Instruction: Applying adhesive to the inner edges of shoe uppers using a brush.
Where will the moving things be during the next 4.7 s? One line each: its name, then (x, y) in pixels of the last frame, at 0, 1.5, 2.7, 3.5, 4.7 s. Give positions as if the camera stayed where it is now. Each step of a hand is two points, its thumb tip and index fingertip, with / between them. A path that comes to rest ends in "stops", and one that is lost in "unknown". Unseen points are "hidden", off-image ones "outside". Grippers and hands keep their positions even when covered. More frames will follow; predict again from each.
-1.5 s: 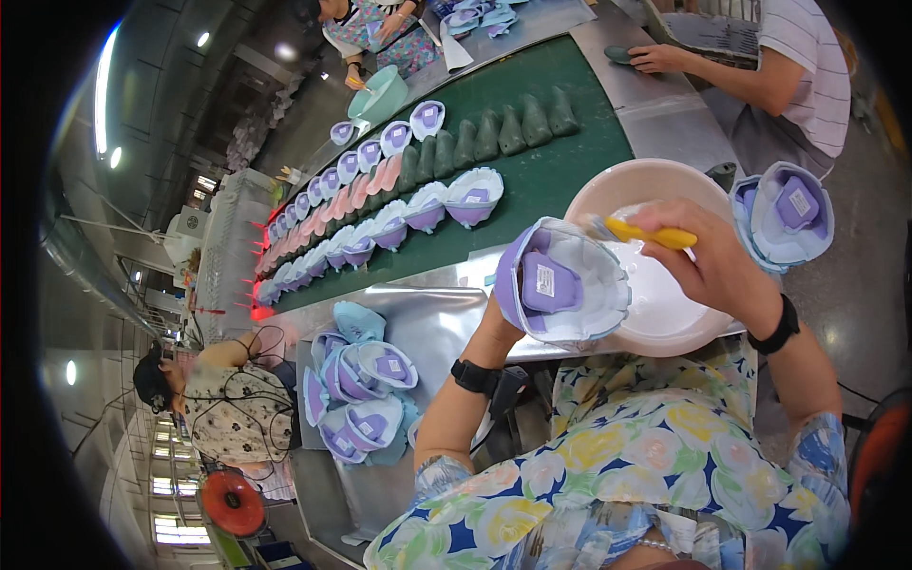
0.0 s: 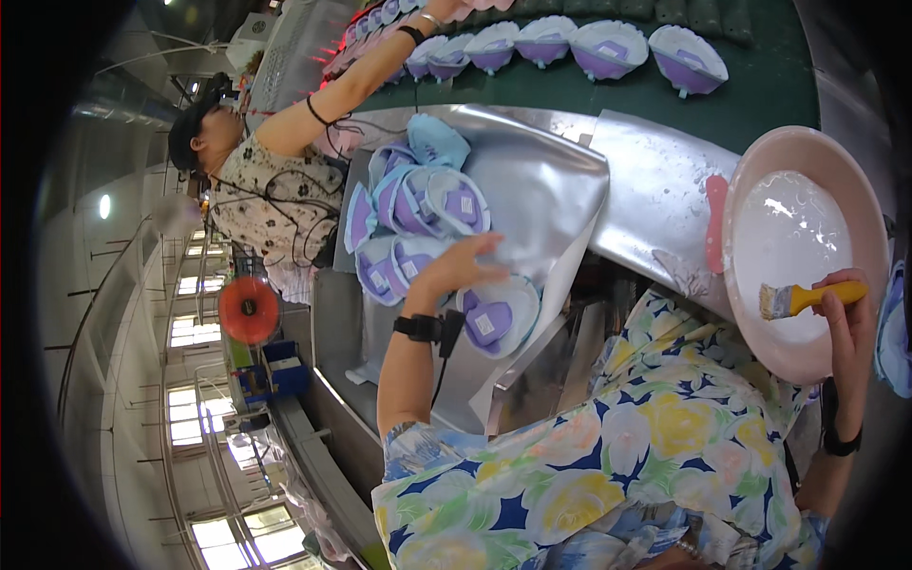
yellow-handled brush: (809, 298) (853, 267) (867, 265) (845, 326) (844, 278)
purple and blue shoe upper: (688, 61) (688, 61) (688, 61) (658, 50) (665, 45)
purple and blue shoe upper: (497, 316) (581, 155) (774, 141) (733, 68) (733, 68)
purple and blue shoe upper: (456, 202) (456, 202) (456, 202) (456, 202) (627, 209)
left hand: (496, 265)/(496, 241) (542, 144)/(559, 123) (736, 144)/(735, 99) (654, 99)/(640, 66) (613, 198)/(599, 173)
right hand: (832, 295)/(831, 283) (855, 278)/(863, 264) (875, 269)/(876, 265) (867, 336)/(869, 325) (848, 280)/(856, 270)

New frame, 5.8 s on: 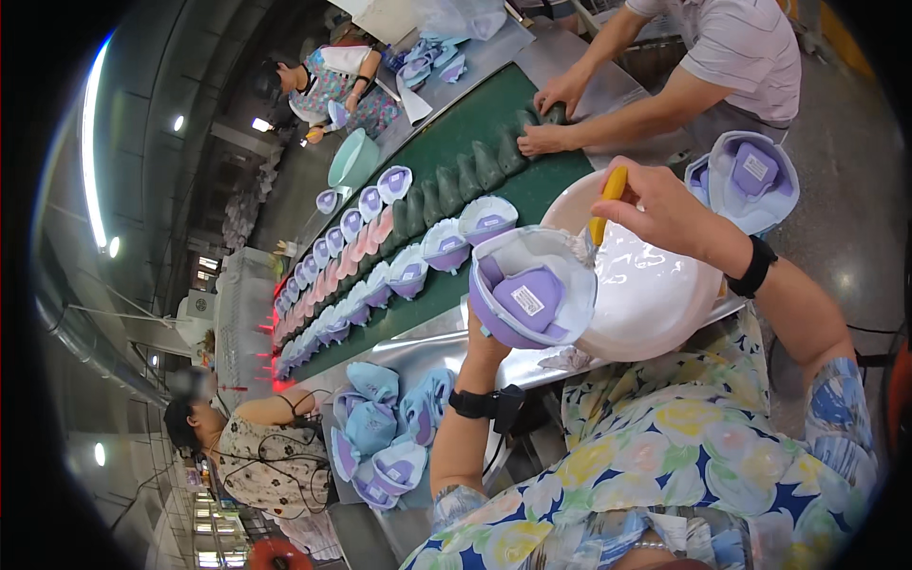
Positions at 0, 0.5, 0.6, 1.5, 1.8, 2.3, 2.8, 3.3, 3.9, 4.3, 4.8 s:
yellow-handled brush: (606, 208) (599, 259) (598, 263) (601, 240) (601, 246) (648, 248) (661, 255) (675, 255) (694, 259) (697, 259) (689, 271)
purple and blue shoe upper: (530, 286) (528, 285) (530, 285) (566, 319) (563, 305) (504, 275) (472, 236) (510, 196) stops
left hand: (517, 291)/(508, 259) (514, 304)/(489, 274) (524, 302)/(501, 277) (537, 296)/(554, 274) (525, 283)/(539, 260) (483, 291)/(486, 274) (473, 255)/(479, 246) (528, 236)/(531, 233) (581, 201)/(543, 175) (571, 230)/(542, 188) (559, 209)/(554, 179)
right hand: (597, 212)/(604, 194) (595, 239)/(607, 241) (594, 246)/(605, 248) (602, 245)/(604, 232) (613, 259)/(607, 238) (665, 252)/(658, 236) (678, 250)/(671, 238) (689, 255)/(684, 240) (706, 263)/(704, 244) (709, 264)/(707, 247) (702, 275)/(699, 260)

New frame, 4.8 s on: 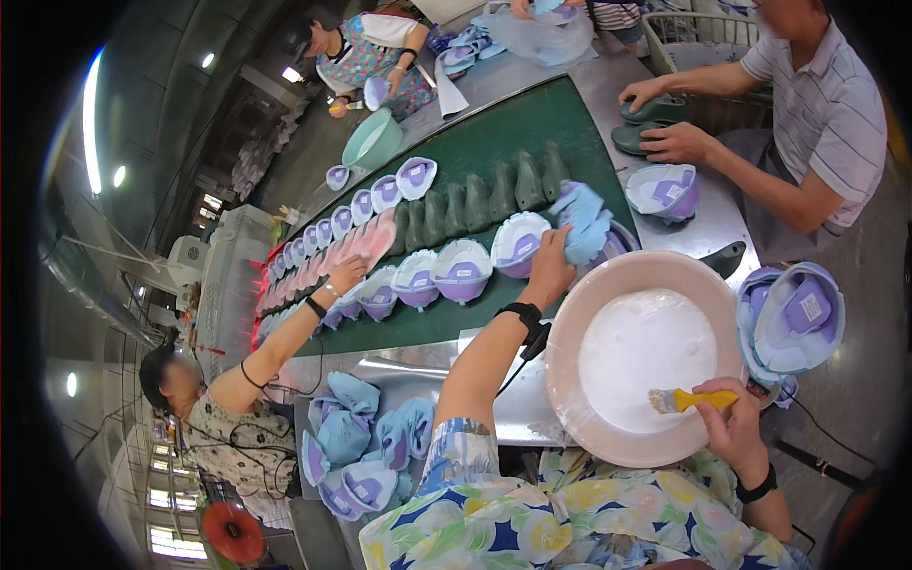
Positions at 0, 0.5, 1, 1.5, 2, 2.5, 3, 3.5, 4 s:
yellow-handled brush: (691, 400) (681, 417) (680, 406) (681, 412) (682, 403) (680, 403) (683, 408) stops
bunch of blue and purple shoe uppers: (590, 228) (403, 277) (348, 440) stops
purple and blue shoe upper: (663, 191) (663, 191) (663, 191) (655, 205) (446, 248) (326, 410) stops
stack of purple and blue shoe uppers: (794, 318) (794, 318) (794, 318) (794, 318) (794, 318) (794, 318) (789, 298) (782, 194) (795, 303)
left hand: (568, 264)/(570, 229) (384, 303)/(362, 268) (452, 330)/(445, 306) (628, 239)/(637, 228) (443, 301)/(445, 295) (530, 337)/(529, 320) (764, 267)/(752, 243) (730, 170)/(730, 171) (753, 268)/(742, 270)
right hand: (703, 408)/(706, 392) (695, 422)/(696, 408) (688, 416)/(691, 399) (681, 425)/(687, 406) (690, 411)/(694, 396) (686, 410)/(693, 392) (682, 417)/(688, 399) stops

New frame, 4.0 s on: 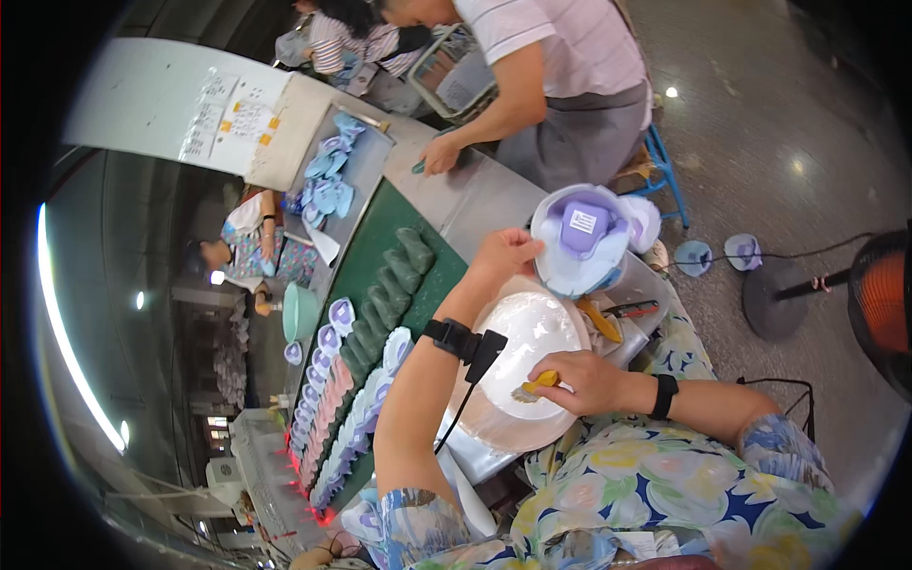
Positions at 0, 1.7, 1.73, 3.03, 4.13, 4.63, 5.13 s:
yellow-handled brush: (537, 385) (494, 352) (493, 351) (447, 377) (429, 415) (415, 406) (484, 374)
purple and blue shoe upper: hidden (441, 483) (432, 477) (414, 412) (461, 428) (454, 426) (412, 379)
left hand: (540, 242)/(538, 249) (434, 485)/(421, 475) (425, 482)/(414, 473) (408, 426)/(386, 411) (437, 417)/(460, 399) (420, 418)/(427, 400) (409, 390)/(406, 384)
right hand: (538, 395)/(537, 379) (494, 348)/(494, 336) (491, 351)/(492, 339) (433, 371)/(453, 355) (438, 423)/(430, 411) (429, 410)/(415, 398) (493, 370)/(484, 358)

